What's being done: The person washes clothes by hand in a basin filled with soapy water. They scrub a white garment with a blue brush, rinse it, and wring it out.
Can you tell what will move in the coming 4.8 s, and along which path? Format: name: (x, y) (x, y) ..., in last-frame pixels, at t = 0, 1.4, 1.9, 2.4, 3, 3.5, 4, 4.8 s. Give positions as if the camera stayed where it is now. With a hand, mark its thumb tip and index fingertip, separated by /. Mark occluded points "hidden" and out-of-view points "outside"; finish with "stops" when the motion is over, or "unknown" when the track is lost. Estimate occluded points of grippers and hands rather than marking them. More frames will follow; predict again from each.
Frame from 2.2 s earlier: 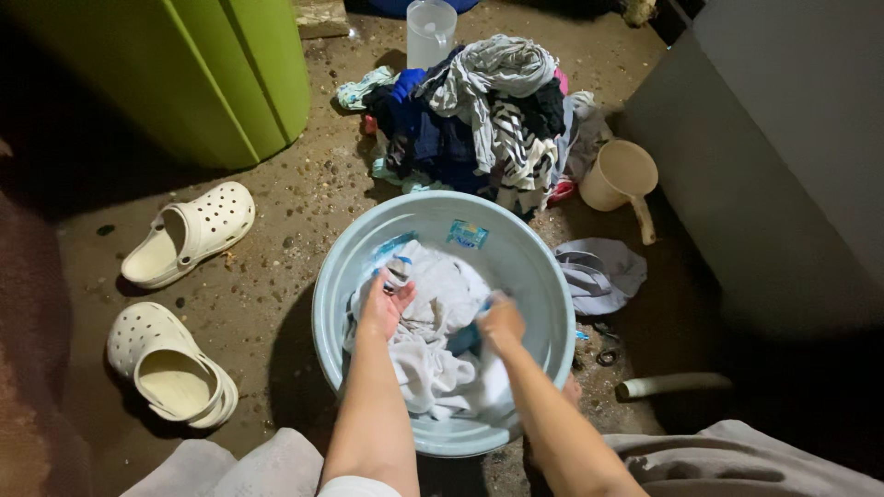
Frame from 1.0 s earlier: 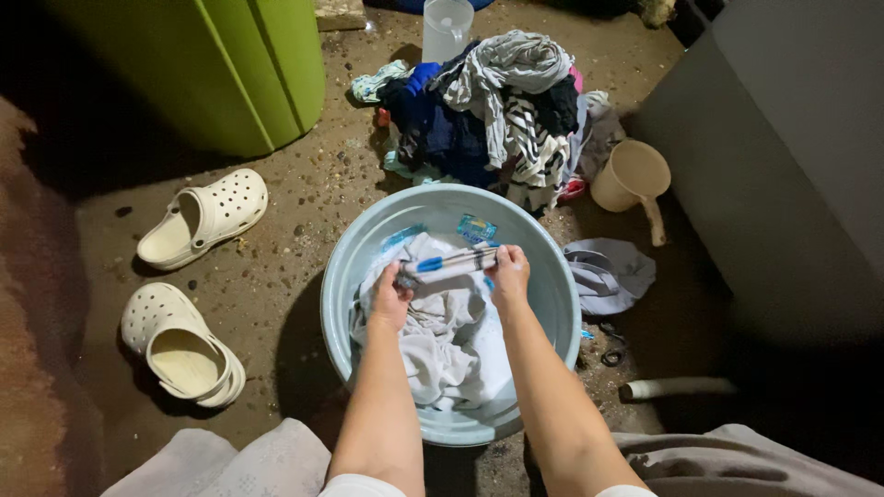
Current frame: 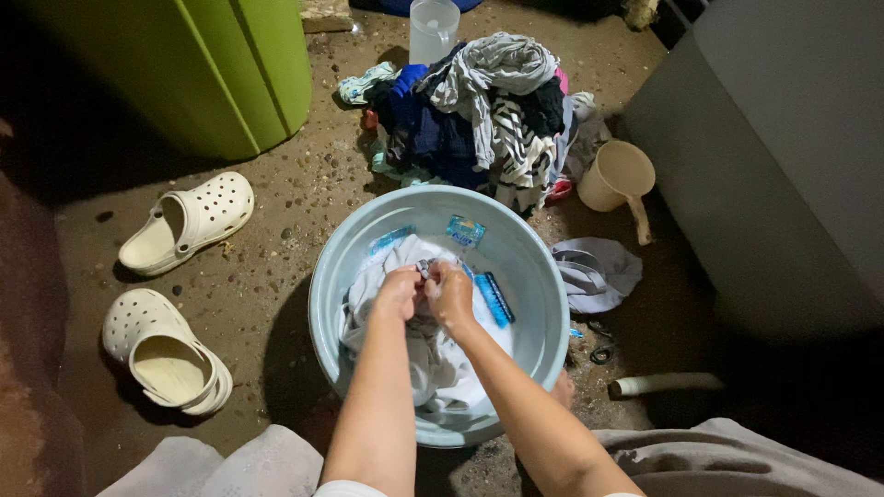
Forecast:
white sock with blue patches: (425, 271) (432, 259) (420, 253) (422, 247) (420, 263) (419, 268) (406, 269) (408, 289)
blue scrub brush: (493, 298) (493, 298) (493, 298) (493, 298) (493, 298) (493, 298) (493, 298) (459, 267)
left hand: (424, 274)/(429, 269) (427, 260)/(434, 259) (424, 260)/(430, 257) (436, 264)/(436, 258) (440, 279)/(438, 271) (440, 283)/(441, 272) (434, 266)/(436, 251) (424, 272)/(431, 260)
right hand: (432, 281)/(432, 275) (429, 282)/(432, 269) (427, 287)/(428, 274) (433, 287)/(431, 282) (433, 293)/(436, 289) (426, 296)/(429, 289) (414, 316)/(412, 311) (458, 271)/(466, 243)

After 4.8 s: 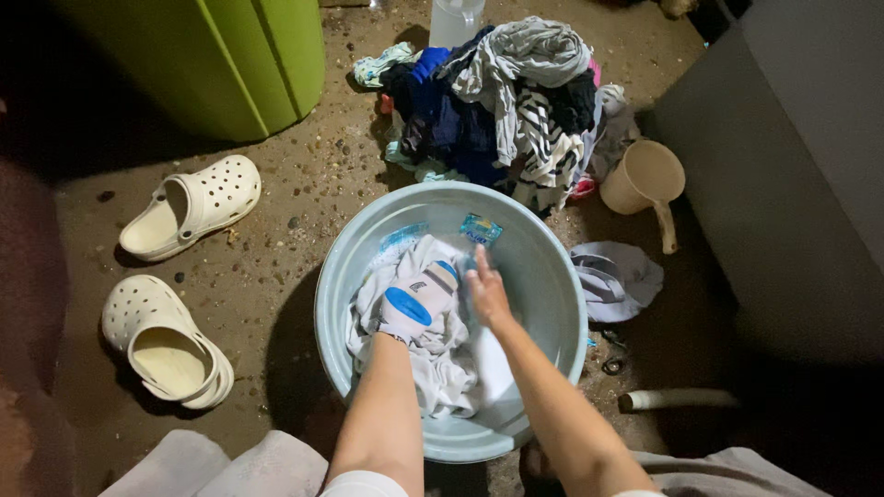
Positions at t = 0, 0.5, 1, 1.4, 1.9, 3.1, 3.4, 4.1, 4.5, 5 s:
blue scrub brush: (472, 276) (458, 268) (404, 296) (411, 283) (415, 293) (474, 291) (446, 269) (418, 298) (438, 277) (441, 278)
right hand: (470, 278)/(480, 249) (440, 282)/(444, 256) (396, 314)/(391, 282) (407, 294)/(403, 265) (408, 310)/(404, 284) (475, 275)/(483, 258) (446, 270)/(450, 242) (416, 308)/(418, 281) (426, 291)/(429, 263) (430, 286)/(434, 263)

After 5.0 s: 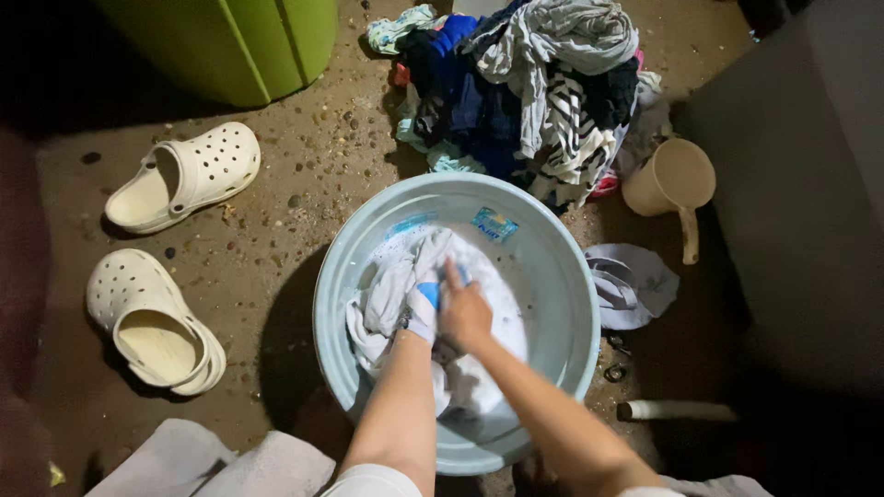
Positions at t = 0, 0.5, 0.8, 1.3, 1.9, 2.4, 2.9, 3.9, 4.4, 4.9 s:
white sock with blue patches: (424, 300) (426, 297) (431, 297) (431, 299) (435, 304) (435, 300) (432, 304) (425, 301) (424, 304) (442, 300)
blue scrub brush: (456, 280) (459, 276) (459, 268) (456, 273) (468, 263) (505, 276) (455, 256) (447, 284) (446, 299) (517, 276)
left hand: (446, 284)/(454, 264) (446, 283)/(452, 263) (448, 287)/(455, 267) (447, 289)/(453, 269) (457, 289)/(462, 264) (458, 288)/(461, 264) (451, 281)/(449, 261) (450, 285)/(450, 266) (451, 285)/(453, 267) (452, 275)/(445, 290)
right hand: (444, 288)/(449, 263) (447, 284)/(452, 257) (451, 270)/(460, 245) (451, 278)/(458, 251) (466, 269)/(475, 246) (497, 285)/(506, 258) (446, 267)/(446, 241) (440, 301)/(440, 273) (436, 314)/(439, 285) (501, 283)/(507, 262)

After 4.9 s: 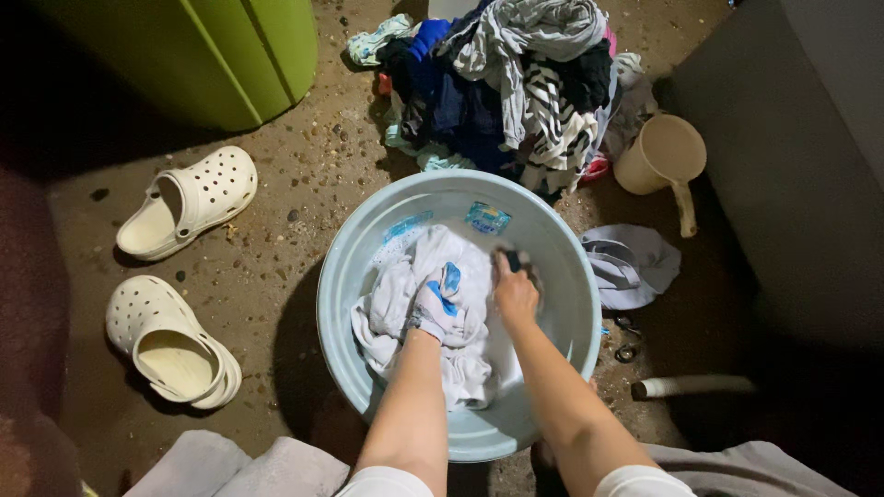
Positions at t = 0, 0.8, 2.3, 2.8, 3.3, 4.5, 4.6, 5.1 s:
blue scrub brush: (511, 265) (451, 257) (453, 258) (454, 292) (461, 296) (456, 242) (456, 251) (449, 233)
left hand: (447, 270)/(441, 285) (436, 268)/(446, 267) (445, 263)/(458, 265) (450, 261)/(455, 275) (442, 269)/(451, 274) (447, 264)/(463, 258) (447, 263)/(464, 263) (445, 263)/(459, 256)
right hand: (496, 273)/(500, 253) (443, 262)/(446, 237) (438, 267)/(437, 242) (446, 305)/(445, 282) (455, 310)/(454, 285) (444, 239)/(448, 218) (445, 260)/(448, 234) (435, 236)/(439, 213)

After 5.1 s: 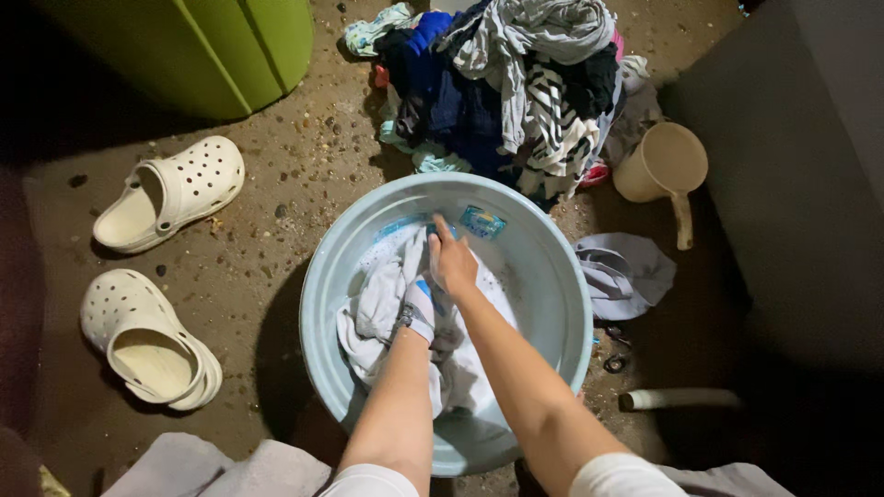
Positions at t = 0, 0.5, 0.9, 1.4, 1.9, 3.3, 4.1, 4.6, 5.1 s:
white sock with blue patches: (418, 300) (423, 295) (430, 296) (440, 305) (418, 301) (432, 302) (430, 300) (433, 304) (424, 296)
blue scrub brush: (446, 236) (449, 260) (469, 296) (512, 272) (441, 279) (472, 257) (470, 255) (477, 251) (457, 266)
left hand: (441, 264)/(456, 258) (430, 262)/(444, 256) (436, 262)/(445, 261) (466, 289)/(465, 291) (445, 281)/(449, 283) (453, 285)/(462, 284) (448, 277)/(455, 271) (452, 278)/(457, 266) (450, 271)/(454, 253)
right hand: (432, 238)/(437, 214) (434, 267)/(434, 241) (458, 298)/(459, 273) (496, 289)/(499, 254) (429, 293)/(426, 264) (453, 259)/(463, 238) (451, 254)/(460, 234) (457, 250)/(467, 233) (444, 270)/(450, 250)

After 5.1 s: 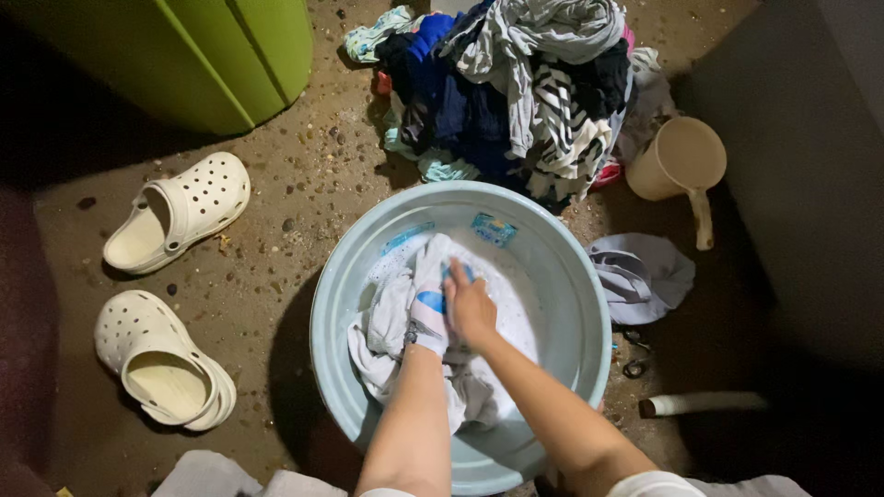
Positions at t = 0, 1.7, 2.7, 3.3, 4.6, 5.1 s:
white sock with blue patches: (430, 309) (439, 312) (508, 305) (637, 321) hidden hidden
blue scrub brush: (461, 277) (510, 293) (524, 329) (524, 329) (524, 329) hidden
left hand: (454, 283)/(458, 264) (442, 278)/(444, 279) (550, 285)/(563, 285) (656, 334)/(658, 336) (447, 274)/(468, 276) (454, 273)/(466, 268)
right hand: (448, 282)/(454, 261) (499, 264)/(503, 252) (553, 268)/(550, 270) (781, 205)/(765, 215) (485, 271)/(480, 253) (486, 259)/(483, 247)

